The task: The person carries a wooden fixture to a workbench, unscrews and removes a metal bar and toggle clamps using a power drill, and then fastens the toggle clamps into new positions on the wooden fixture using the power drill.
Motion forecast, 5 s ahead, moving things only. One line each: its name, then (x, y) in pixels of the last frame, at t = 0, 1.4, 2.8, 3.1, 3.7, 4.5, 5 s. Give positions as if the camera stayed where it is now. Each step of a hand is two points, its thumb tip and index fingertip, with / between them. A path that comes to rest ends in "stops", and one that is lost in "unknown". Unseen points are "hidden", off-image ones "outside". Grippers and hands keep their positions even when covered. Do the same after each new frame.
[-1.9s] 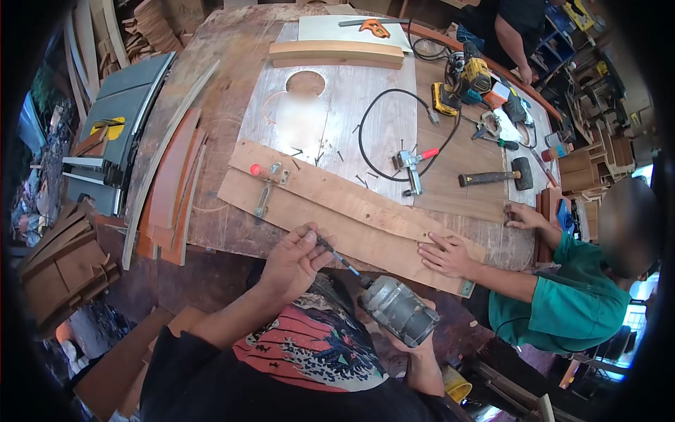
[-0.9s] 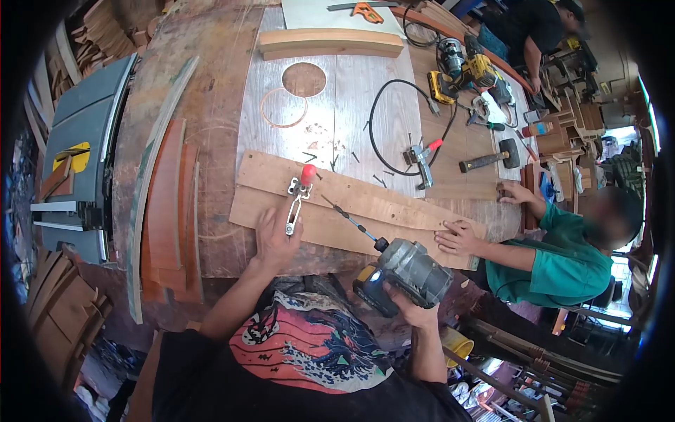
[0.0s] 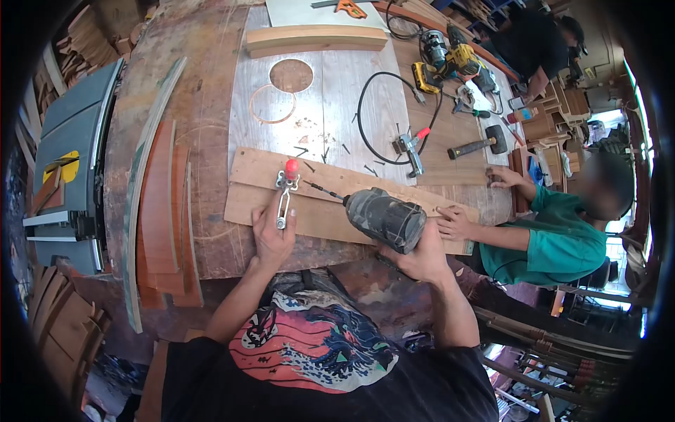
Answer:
gray and yellow cordless impact driver: (384, 218) (374, 193) (378, 195) (374, 190) (371, 187) (363, 177) (359, 173)
left hand: (291, 212)/(281, 191) (297, 214)/(287, 195) (301, 215)/(292, 194) stops
right hand: (380, 246)/(381, 225) (387, 219)/(388, 204) (389, 219)/(389, 203) (387, 216)/(390, 200) (383, 212)/(389, 197) (382, 204)/(395, 193) (380, 201)/(394, 189)

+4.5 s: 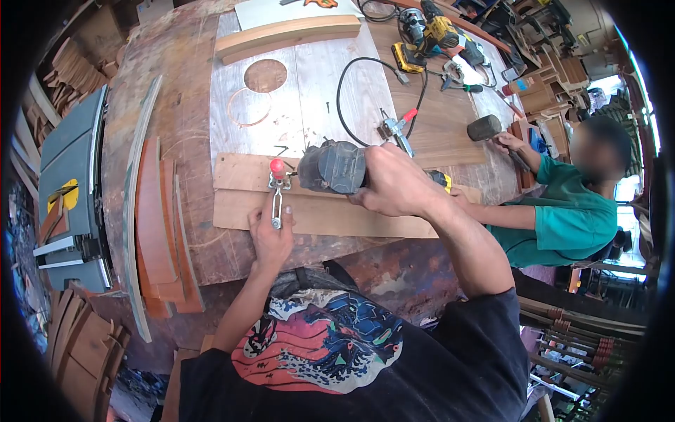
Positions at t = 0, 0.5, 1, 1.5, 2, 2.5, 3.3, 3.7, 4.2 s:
gray and yellow cordless impact driver: (334, 169) (329, 165) (317, 163) (315, 163) (313, 157) (411, 202) (424, 279) (427, 301) (427, 312)
left hand: (287, 210)/(275, 190) (288, 210)/(275, 189) (288, 211)/(275, 193) (289, 210)/(277, 194) (288, 210)/(278, 197) (287, 207)/(281, 198) (268, 158)/(271, 149) (295, 167)/(289, 166) (235, 147)/(238, 144)
right hand: (357, 194)/(372, 181) (354, 192)/(369, 177) (351, 179)/(355, 160) (351, 173)/(348, 157) (347, 166)/(344, 151) (410, 228)/(410, 199) (412, 300)/(417, 281) (413, 316)/(419, 302) (408, 326)/(414, 306)

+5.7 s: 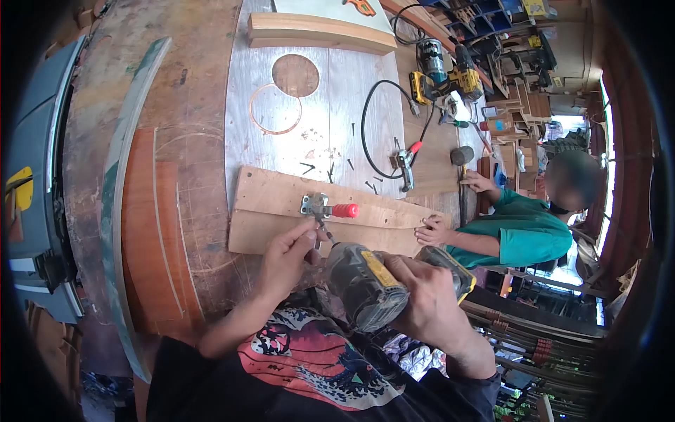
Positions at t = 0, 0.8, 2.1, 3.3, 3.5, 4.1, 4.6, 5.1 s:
gray and yellow cordless impact driver: (366, 285) (363, 259) (361, 259) (345, 248) (348, 249) (409, 313) (400, 311) (413, 307)
left hand: (311, 232)/(322, 223) (306, 245)/(309, 216) (308, 248)/(308, 218) (312, 248)/(313, 237) (312, 247)/(312, 235) (309, 163)/(308, 158) (328, 291)/(330, 281) (350, 300)/(356, 293)
right hand: (379, 305)/(382, 255) (374, 292)/(371, 243) (373, 294)/(372, 241) (355, 268)/(355, 226) (363, 272)/(357, 228) (407, 322)/(406, 296) (434, 236)/(425, 229) (401, 239)/(392, 235)

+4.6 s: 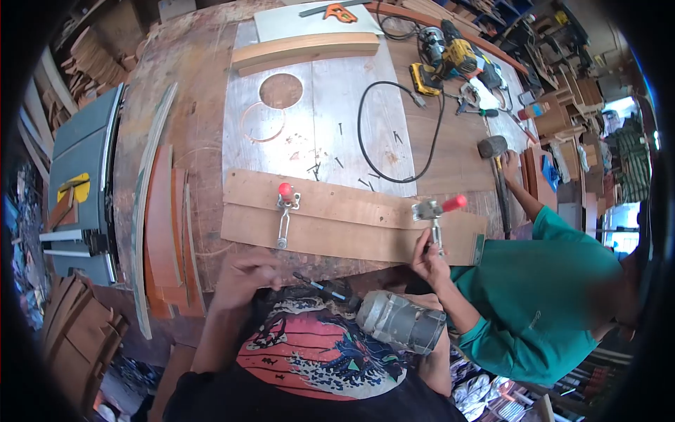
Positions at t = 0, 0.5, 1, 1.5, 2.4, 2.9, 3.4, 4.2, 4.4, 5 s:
gray and yellow cordless impact driver: (400, 323) (413, 320) (410, 306) (353, 237) (333, 222) (331, 216) (328, 214) (411, 305) (415, 307) (353, 308)
left hand: (267, 269)/(273, 261) (295, 285)/(305, 280) (298, 261)/(310, 257) (305, 217)/(314, 205) (309, 229)/(318, 218) (287, 245)/(278, 224) (289, 247)/(279, 224) (315, 163)/(310, 159) (284, 156)/(286, 154) (239, 243)/(250, 243)
right hand: (446, 236)/(433, 228) (402, 240)/(390, 235) (393, 253)/(378, 250) (365, 260)/(360, 238) (360, 237)/(347, 212) (354, 229)/(337, 198) (347, 221)/(331, 191) (404, 319)/(405, 290) (399, 321)/(405, 298) (340, 321)/(342, 293)

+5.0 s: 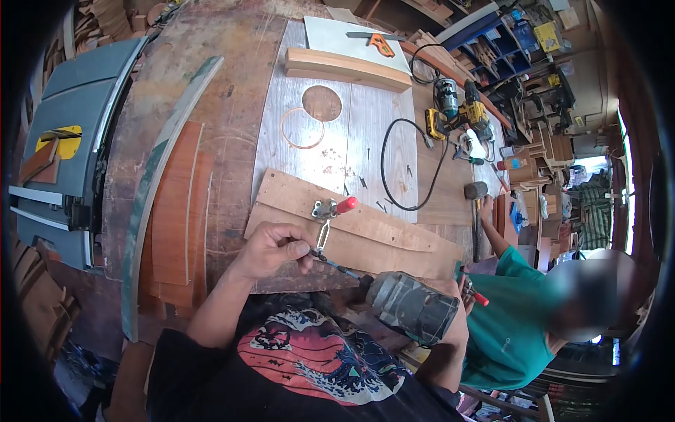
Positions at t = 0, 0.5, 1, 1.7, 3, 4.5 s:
gray and yellow cordless impact driver: (412, 307) (399, 256) (346, 172) (350, 177) (341, 185) (509, 319)
red-handled toggle clamp: (470, 291) (470, 291) (470, 291) (470, 291) (470, 291) (460, 275)
left hand: (305, 248)/(313, 249) (309, 218)/(314, 211) (314, 203)/(319, 196) (314, 203)/(319, 195) (299, 181)/(308, 168) (447, 275)/(451, 264)
right hand: (401, 318)/(402, 296) (408, 276)/(406, 240) (380, 181)/(376, 164) (382, 178)/(379, 166) (365, 176)/(349, 165) (483, 323)/(503, 301)

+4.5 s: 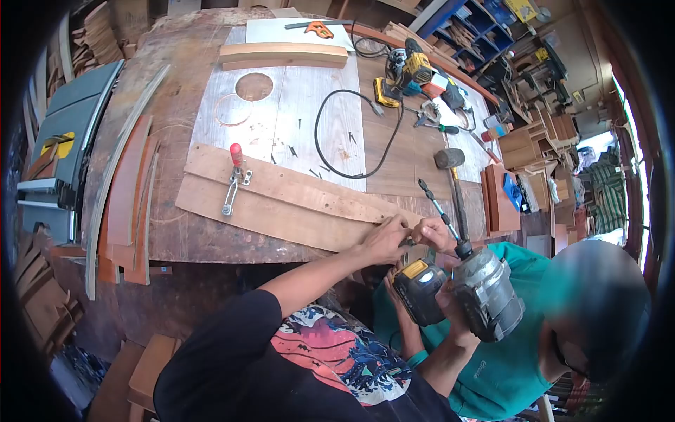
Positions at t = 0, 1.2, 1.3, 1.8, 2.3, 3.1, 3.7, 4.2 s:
gray and yellow cordless impact driver: (481, 292) (453, 250) (455, 245) (444, 244) (435, 248) (430, 265) (427, 265) (431, 261)
red-handled toggle clamp: (409, 238) (311, 198) (316, 196) (342, 199) stops
left hand: (408, 248)/(412, 235) (314, 211)/(306, 194) (310, 213)/(306, 193) (319, 208)/(330, 196) (334, 207)/(323, 181) (303, 199)/(297, 173) (291, 149)/(288, 147) (304, 147)/(305, 143)
right hand: (437, 299)/(467, 265) (416, 251)/(435, 227) (421, 246)/(438, 224) (419, 249)/(434, 229) (413, 243)/(429, 232) (406, 253)/(419, 239) stops

